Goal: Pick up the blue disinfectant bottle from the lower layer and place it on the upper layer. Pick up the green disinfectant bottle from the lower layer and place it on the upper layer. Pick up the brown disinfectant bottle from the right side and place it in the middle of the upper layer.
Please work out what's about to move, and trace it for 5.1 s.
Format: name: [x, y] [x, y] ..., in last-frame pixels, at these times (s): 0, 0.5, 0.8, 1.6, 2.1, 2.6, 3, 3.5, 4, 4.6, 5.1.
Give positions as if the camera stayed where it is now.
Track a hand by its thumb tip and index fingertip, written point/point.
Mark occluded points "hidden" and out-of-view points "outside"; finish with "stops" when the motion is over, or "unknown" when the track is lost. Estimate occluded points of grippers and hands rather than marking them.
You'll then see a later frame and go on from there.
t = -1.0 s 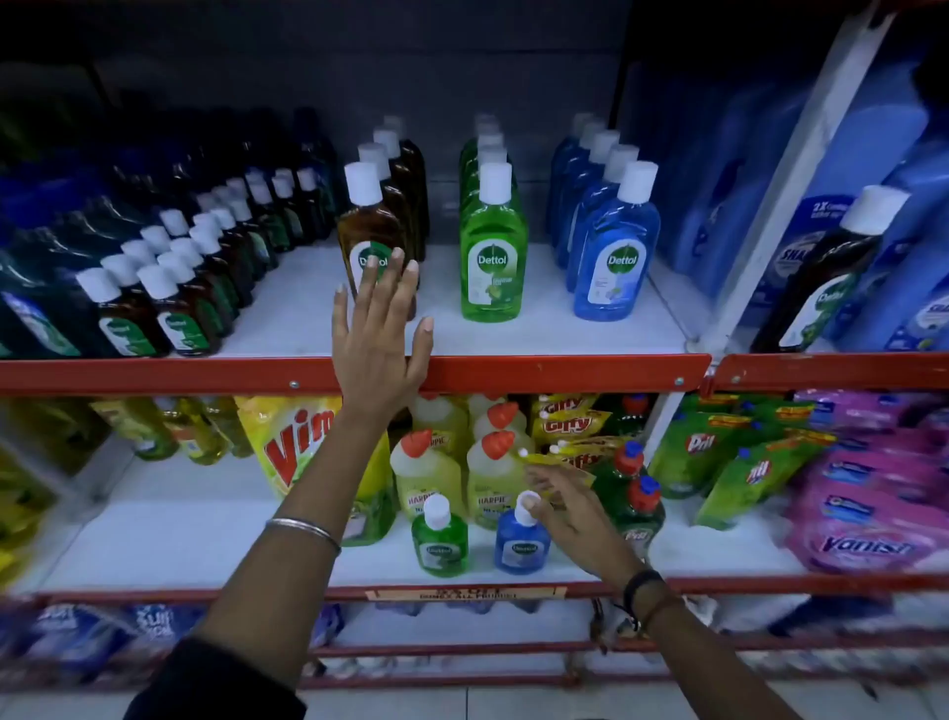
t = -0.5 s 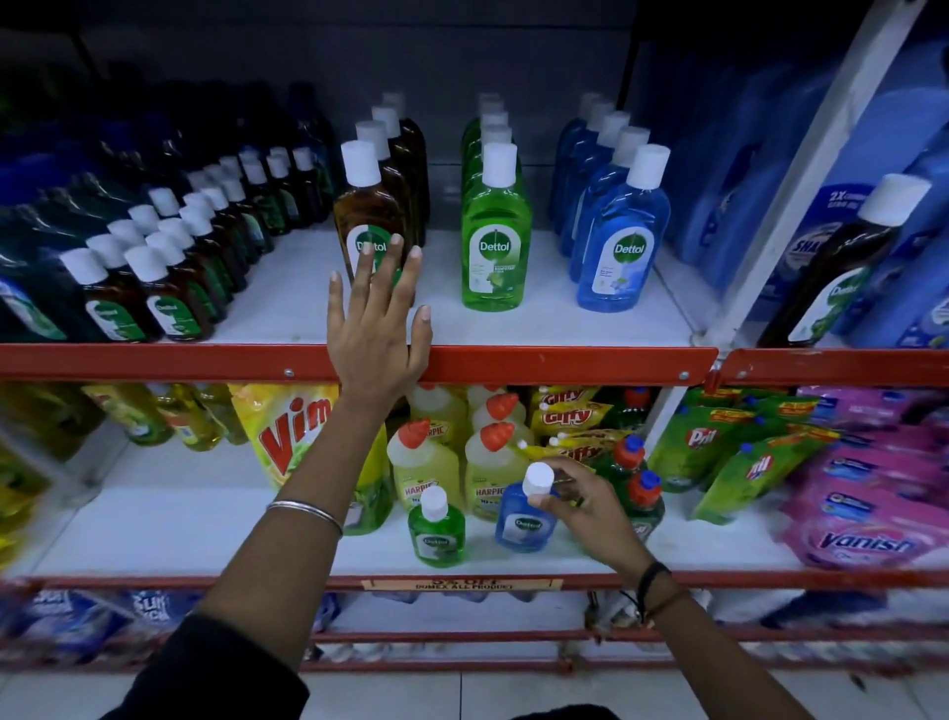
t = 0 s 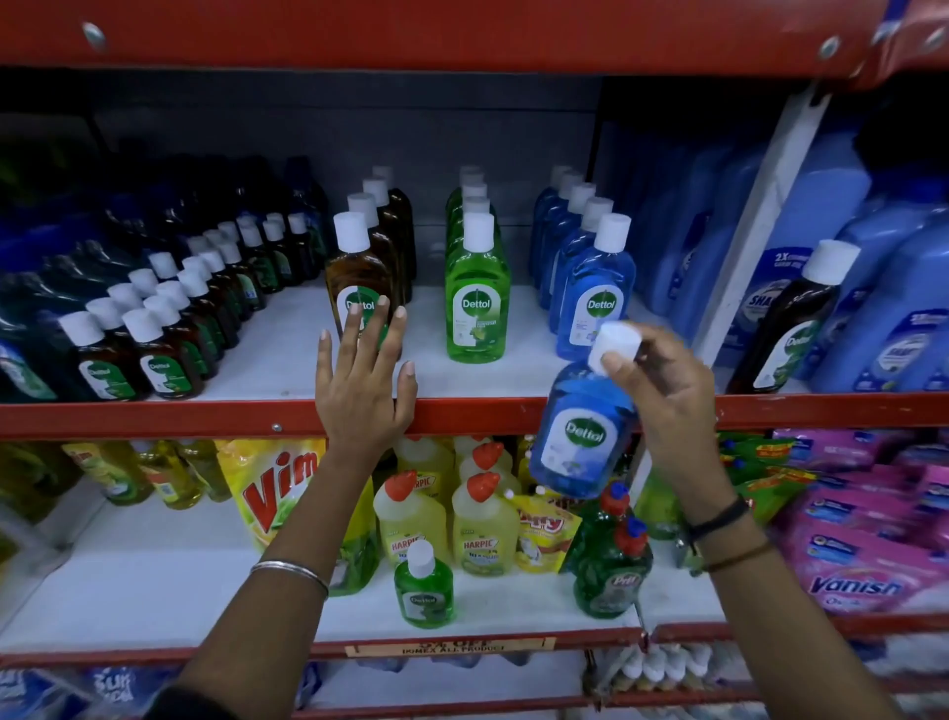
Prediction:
blue Dettol bottle: [586, 422] [608, 318] stops
green Dettol bottle: [424, 589] [424, 589] [424, 589] [417, 590] [437, 565] [482, 379] [477, 325] [488, 325] [477, 329] stops
brown Dettol bottle: [789, 330] [789, 330] [789, 330] [789, 330] [789, 330] [789, 330] [789, 330] [789, 330] [789, 330] [798, 326] [664, 293]
left hand: [403, 355]/[391, 303] [404, 357]/[391, 306] [402, 357]/[391, 306] [371, 365]/[358, 315] [374, 366]/[360, 316] [375, 365]/[359, 316] [373, 366]/[360, 318] [389, 359]/[375, 309] [375, 366]/[358, 321] [373, 369]/[354, 322] [313, 362]/[293, 315]
right hand: [610, 351]/[608, 326] [629, 237]/[629, 229] [613, 255]/[620, 243] [410, 563]/[416, 530] [425, 542]/[428, 515] [483, 299]/[496, 265] [464, 254]/[478, 230] [490, 259]/[507, 223] [842, 229]/[859, 212] [810, 259]/[846, 235] [676, 170]/[735, 141]

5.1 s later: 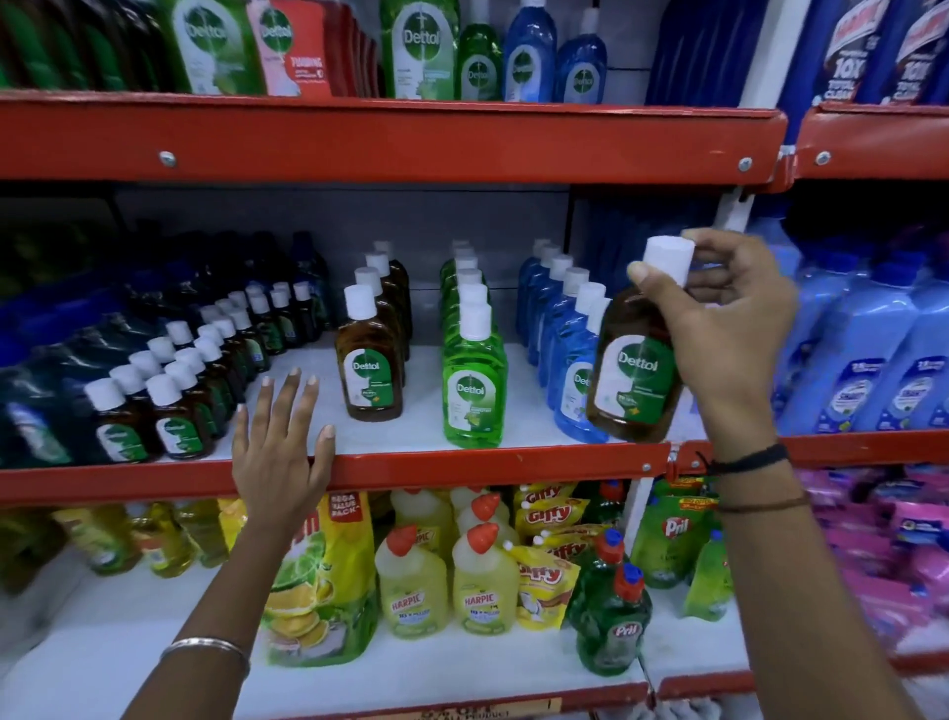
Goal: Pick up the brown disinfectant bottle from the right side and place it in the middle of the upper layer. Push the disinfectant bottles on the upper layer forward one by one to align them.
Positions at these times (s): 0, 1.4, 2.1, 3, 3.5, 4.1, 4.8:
brown Dettol bottle: [639, 353] [364, 386] stops
left hand: [324, 419]/[307, 376] [292, 377]/[316, 340] [308, 401]/[334, 358] [416, 365]/[445, 349] [545, 374]/[561, 361] [568, 358]/[563, 357] [570, 363]/[582, 348]
right hand: [640, 256]/[684, 234] [411, 379]/[405, 361] [437, 404]/[431, 370] [545, 371]/[511, 362] [649, 407]/[644, 374] [673, 373]/[624, 360] [679, 367]/[632, 358]

